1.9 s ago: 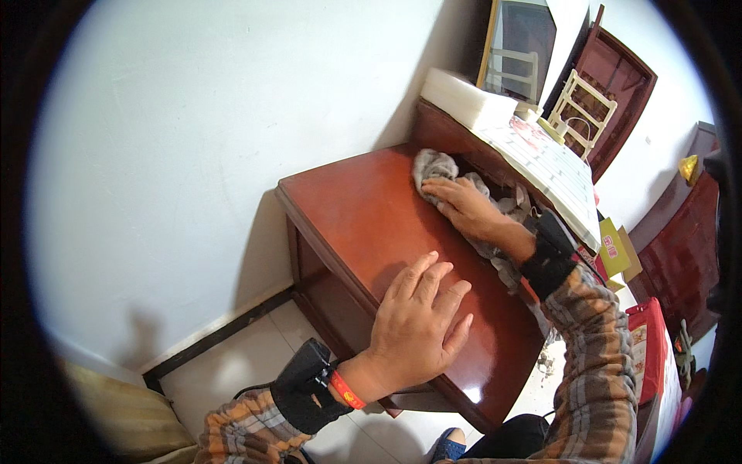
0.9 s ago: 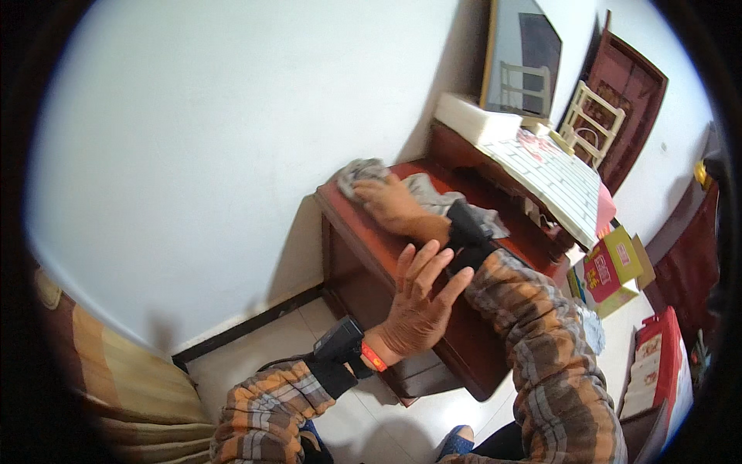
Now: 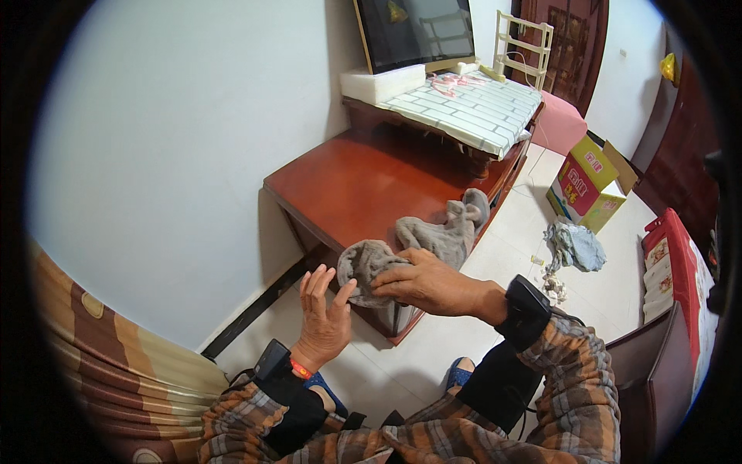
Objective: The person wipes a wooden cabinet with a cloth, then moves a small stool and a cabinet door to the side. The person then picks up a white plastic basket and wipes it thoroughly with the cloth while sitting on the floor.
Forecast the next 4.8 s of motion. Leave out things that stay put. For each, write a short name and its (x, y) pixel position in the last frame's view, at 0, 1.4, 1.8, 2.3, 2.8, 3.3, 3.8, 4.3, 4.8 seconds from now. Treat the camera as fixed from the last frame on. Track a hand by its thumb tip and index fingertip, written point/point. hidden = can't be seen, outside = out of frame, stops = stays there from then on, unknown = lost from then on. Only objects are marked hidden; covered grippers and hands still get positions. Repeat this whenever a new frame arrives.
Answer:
grey cleaning cloth: (406, 255) (445, 253) (414, 306) (433, 290) (430, 308) (399, 354) (441, 334) (433, 344) (441, 338)
left hand: (343, 306)/(353, 281) (414, 281)/(413, 240) (416, 275)/(414, 236) (413, 278)/(408, 239) (416, 274)/(413, 240) (419, 267)/(416, 231) (421, 272)/(414, 232) (416, 278)/(415, 241) (407, 280)/(403, 241)
right hand: (398, 299)/(379, 293) (467, 233)/(474, 230) (421, 304)/(428, 301) (447, 275)/(455, 272) (429, 298)/(438, 295) (402, 358)/(403, 345) (441, 333)/(442, 328) (420, 343)/(417, 335) (438, 322)/(436, 312)

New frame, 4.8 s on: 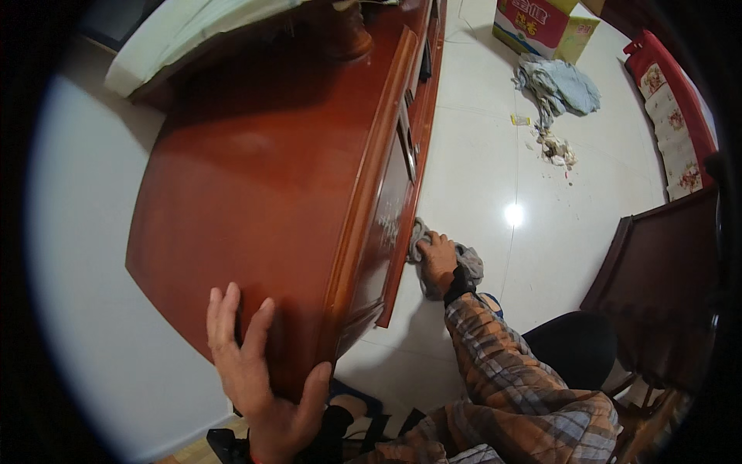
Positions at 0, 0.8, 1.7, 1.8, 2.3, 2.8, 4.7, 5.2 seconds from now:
grey cleaning cloth: (443, 255) (478, 202) (481, 193) stops
small round stool with grey seat: hidden hidden hidden hidden (470, 426) (470, 426) (608, 255) (570, 183)
left hand: (309, 363)/(262, 303) (329, 312)/(267, 261) (267, 430)/(288, 400) (258, 431)/(282, 407) (248, 411)/(260, 401) (264, 334)/(253, 354) (226, 335)/(227, 350) (220, 325)/(222, 350)
right hand: (428, 254)/(420, 243) (496, 207)/(482, 195) (455, 345)/(445, 331) (443, 354)/(430, 335) (447, 390)/(427, 376) (507, 308)/(497, 301) (580, 275)/(576, 258) (565, 233)/(563, 240)

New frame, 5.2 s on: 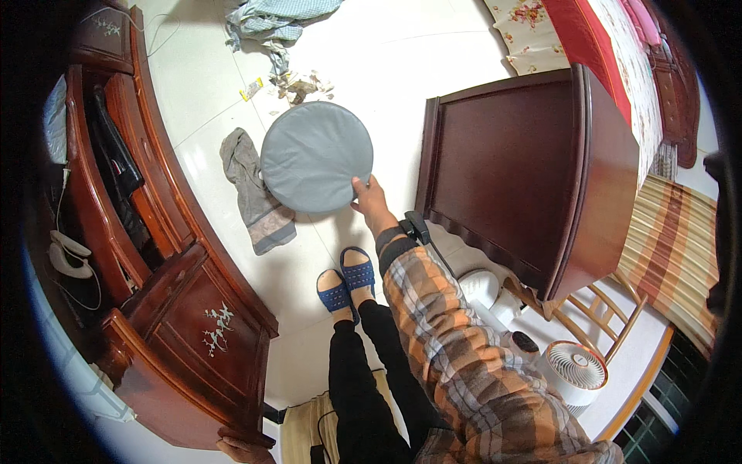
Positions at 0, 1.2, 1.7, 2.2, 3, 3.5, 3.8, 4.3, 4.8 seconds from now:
small dark wooden cabinet: (527, 174) (527, 174) (532, 154) (529, 155) (527, 181) (531, 190) (539, 201) (585, 226) (553, 267)
left hand: (223, 434)/(233, 435) (255, 412)/(262, 404) (370, 299)/(355, 313) (508, 170)/(493, 174) (527, 165)/(498, 169) (515, 148)/(476, 160) (532, 169)/(478, 181) (639, 397)/(553, 391) outside
right hand: (351, 178)/(358, 174) (554, 259)/(554, 255) (524, 242)/(514, 248) (521, 243)/(516, 247) (607, 205)/(599, 210) (616, 212)/(603, 216) (621, 231)/(608, 230) (671, 267)/(652, 260) (714, 270)/(702, 266)

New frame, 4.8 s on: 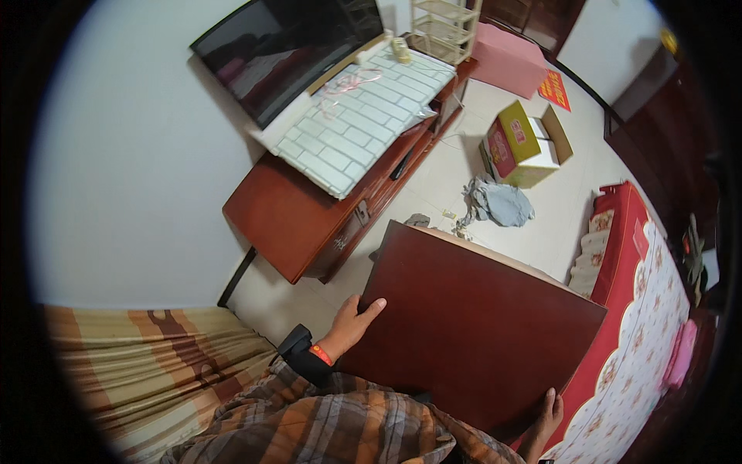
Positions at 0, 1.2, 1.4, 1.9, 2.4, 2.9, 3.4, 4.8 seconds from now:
small dark wooden cabinet: (475, 331) (371, 331) (344, 355) (299, 376) (270, 358) (252, 329) (236, 303) (227, 280)
left hand: (379, 301)/(368, 307) (300, 378)/(309, 388) (281, 395)/(290, 403) (256, 417)/(266, 422) (235, 400)/(243, 408) (218, 367)/(226, 375) (205, 342)/(212, 349) (213, 337)/(224, 352)
right hand: (553, 390)/(546, 392) (472, 292)/(480, 292) (439, 313)/(446, 313) (364, 331)/(375, 329) (318, 302)/(328, 302) (298, 282)/(309, 282) (274, 261)/(285, 255) (275, 274)/(286, 269)

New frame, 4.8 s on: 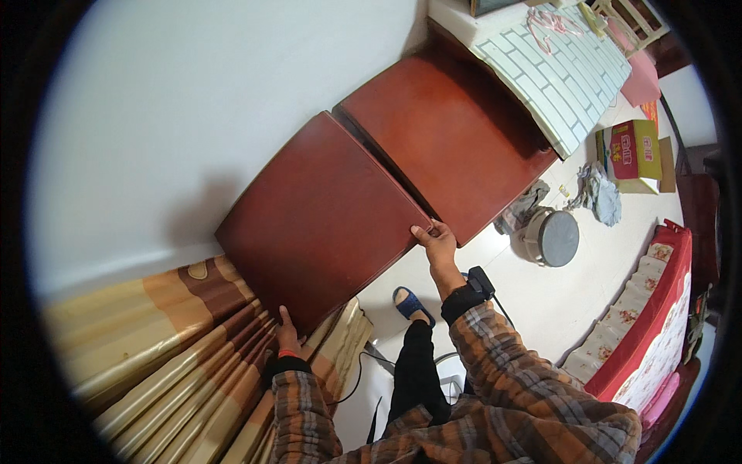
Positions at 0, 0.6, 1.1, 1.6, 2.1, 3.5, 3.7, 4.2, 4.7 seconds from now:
gold and brown striped curtain: (180, 360) (180, 360) (180, 360) (180, 360) (180, 360) (180, 360) (154, 386) (169, 394) (177, 424)
left hand: (279, 303)/(286, 318) (280, 300)/(279, 316) (295, 301)/(287, 317) (316, 328)/(290, 325) (331, 400)/(334, 408) (306, 321)/(288, 302) (268, 316)/(248, 295) (317, 348)/(306, 329) (298, 342)/(282, 325)
right hand: (413, 226)/(424, 220) (427, 234)/(433, 227) (432, 225)/(435, 227) (451, 226)/(449, 226) (519, 294)/(519, 297) (496, 315)/(493, 311) (492, 316)/(490, 313) (485, 322)/(482, 320) (488, 315)/(487, 313)

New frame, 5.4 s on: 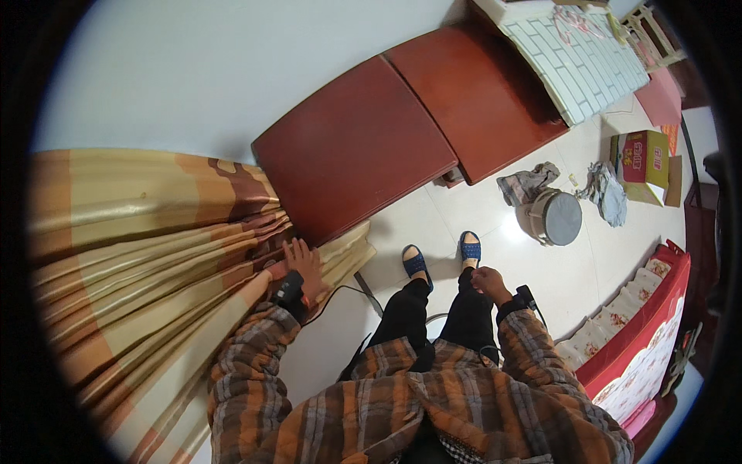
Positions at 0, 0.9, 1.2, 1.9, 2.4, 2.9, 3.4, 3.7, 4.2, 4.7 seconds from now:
gold and brown striped curtain: (156, 278) (154, 293) (149, 287) (227, 209) (227, 209) (227, 209) (227, 209) (227, 209) (227, 209) hidden
left hand: (319, 269)/(311, 243) (316, 297)/(323, 282) (296, 285)/(289, 260) (379, 246)/(375, 224) (374, 227)/(365, 185) (409, 276)/(403, 260) (469, 289)/(460, 286) (479, 267)/(473, 265) (498, 238)/(489, 235) (571, 134)/(562, 117)
right hand: (472, 275)/(471, 275) (474, 284)/(472, 283) (479, 283)/(478, 282) (469, 289)/(469, 288) (476, 280)/(473, 283) (509, 287)/(506, 291) (511, 311)/(511, 311) (522, 305)/(522, 306) (557, 290)/(557, 296) (641, 125)/(641, 125)

